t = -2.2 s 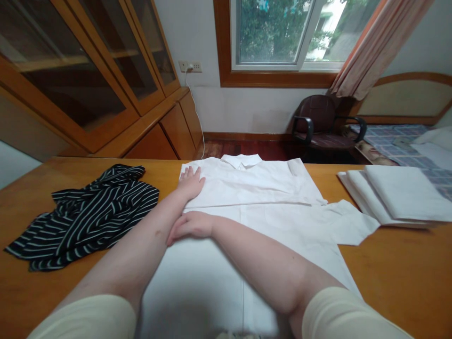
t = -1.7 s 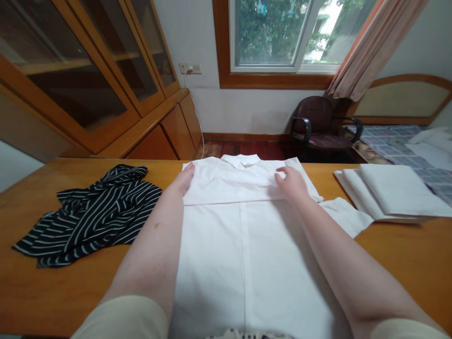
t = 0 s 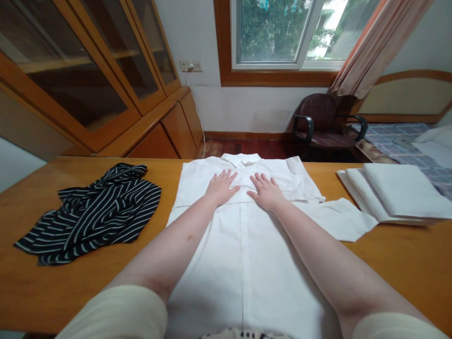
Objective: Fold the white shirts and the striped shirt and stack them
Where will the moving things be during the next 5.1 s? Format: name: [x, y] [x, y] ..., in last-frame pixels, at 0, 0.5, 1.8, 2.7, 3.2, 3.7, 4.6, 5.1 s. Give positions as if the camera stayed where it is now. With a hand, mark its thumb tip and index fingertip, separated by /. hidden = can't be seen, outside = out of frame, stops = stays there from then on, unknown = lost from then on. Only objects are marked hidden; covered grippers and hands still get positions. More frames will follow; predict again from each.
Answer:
left hand: [238, 186]/[235, 173] [202, 176]/[193, 167] [251, 190]/[255, 185] [242, 196]/[247, 185] [230, 195]/[235, 185] [230, 196]/[237, 187] [238, 197]/[242, 185] unknown
right hand: [248, 192]/[252, 177] [268, 189]/[277, 175] [276, 188]/[272, 189] [263, 200]/[270, 183] [258, 189]/[271, 174] [238, 200]/[247, 182] [331, 202]/[332, 201] [337, 192]/[335, 190]

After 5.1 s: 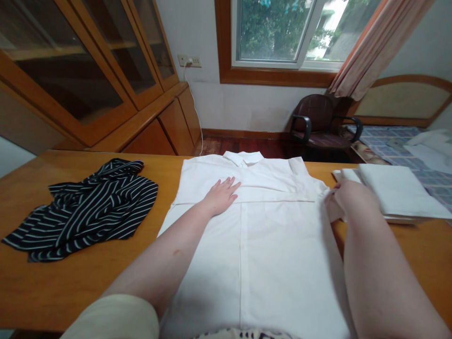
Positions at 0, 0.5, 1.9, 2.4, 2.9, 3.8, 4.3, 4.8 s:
right hand: [333, 191]/[331, 190] [281, 194]/[271, 185] [267, 200]/[266, 194] [289, 187]/[290, 178] [306, 184]/[301, 175] [314, 188]/[311, 175] stops

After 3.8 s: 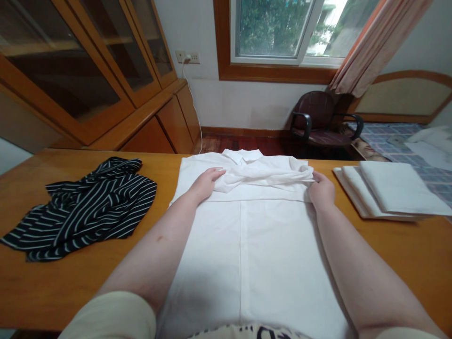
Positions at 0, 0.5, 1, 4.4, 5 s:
left hand: [214, 181]/[226, 173] [221, 191]/[233, 174] [209, 163]/[206, 159] [194, 171]/[196, 169] [191, 171]/[195, 168]
right hand: [314, 186]/[311, 173] [314, 186]/[311, 173] [313, 185]/[310, 173] [301, 161]/[301, 163] [306, 163]/[305, 160]

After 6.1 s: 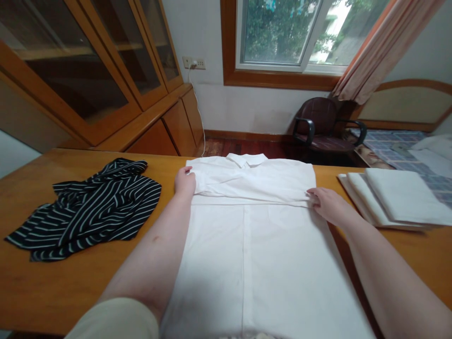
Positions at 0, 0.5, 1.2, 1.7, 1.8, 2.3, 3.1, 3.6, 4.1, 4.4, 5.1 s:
left hand: [192, 176]/[191, 168] [192, 174]/[190, 165] [192, 173]/[191, 171] [194, 182]/[189, 182] [192, 180]/[188, 182] [188, 181]/[187, 181] [221, 184]/[219, 172] unknown
right hand: [318, 204]/[307, 194] [315, 200]/[315, 198] [319, 198]/[313, 198] [316, 197]/[320, 206] [314, 200]/[322, 209] [315, 198]/[322, 207] [308, 198]/[317, 203] unknown

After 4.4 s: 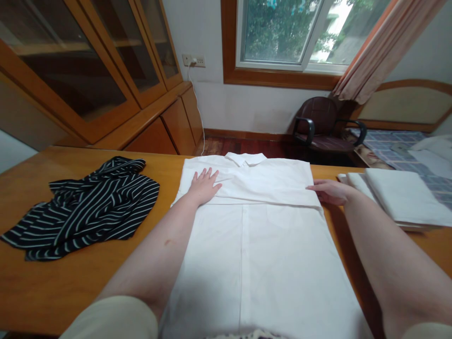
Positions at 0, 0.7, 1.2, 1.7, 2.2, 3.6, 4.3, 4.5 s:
left hand: [220, 184]/[217, 172] [236, 178]/[229, 170] [295, 170]/[291, 157] [288, 165]/[287, 165] [286, 164]/[282, 154] [306, 200]/[296, 180] [315, 211]/[312, 206] [316, 210]/[313, 206]
right hand: [307, 188]/[305, 187] [306, 199]/[312, 201] [301, 204]/[306, 211] [305, 202]/[309, 207] [316, 199]/[320, 209] [304, 176]/[300, 169] [308, 170]/[307, 173] [305, 173]/[309, 176]

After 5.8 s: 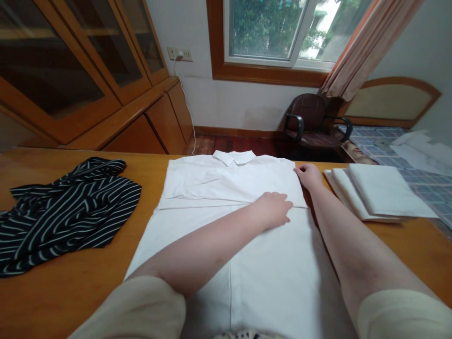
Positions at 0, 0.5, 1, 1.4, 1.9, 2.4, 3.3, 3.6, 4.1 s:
left hand: [289, 219]/[288, 206] [202, 186]/[201, 175] [191, 188]/[190, 176] [203, 185]/[206, 179] [199, 183]/[203, 184] [201, 185]/[208, 186] [208, 188]/[206, 174] unknown
right hand: [295, 169]/[296, 172] [268, 169]/[270, 160] [255, 190]/[260, 176] [220, 185]/[222, 174] [227, 181]/[228, 182] [212, 191]/[208, 178] [218, 193]/[226, 178] [231, 194]/[239, 174] [260, 187]/[267, 174]

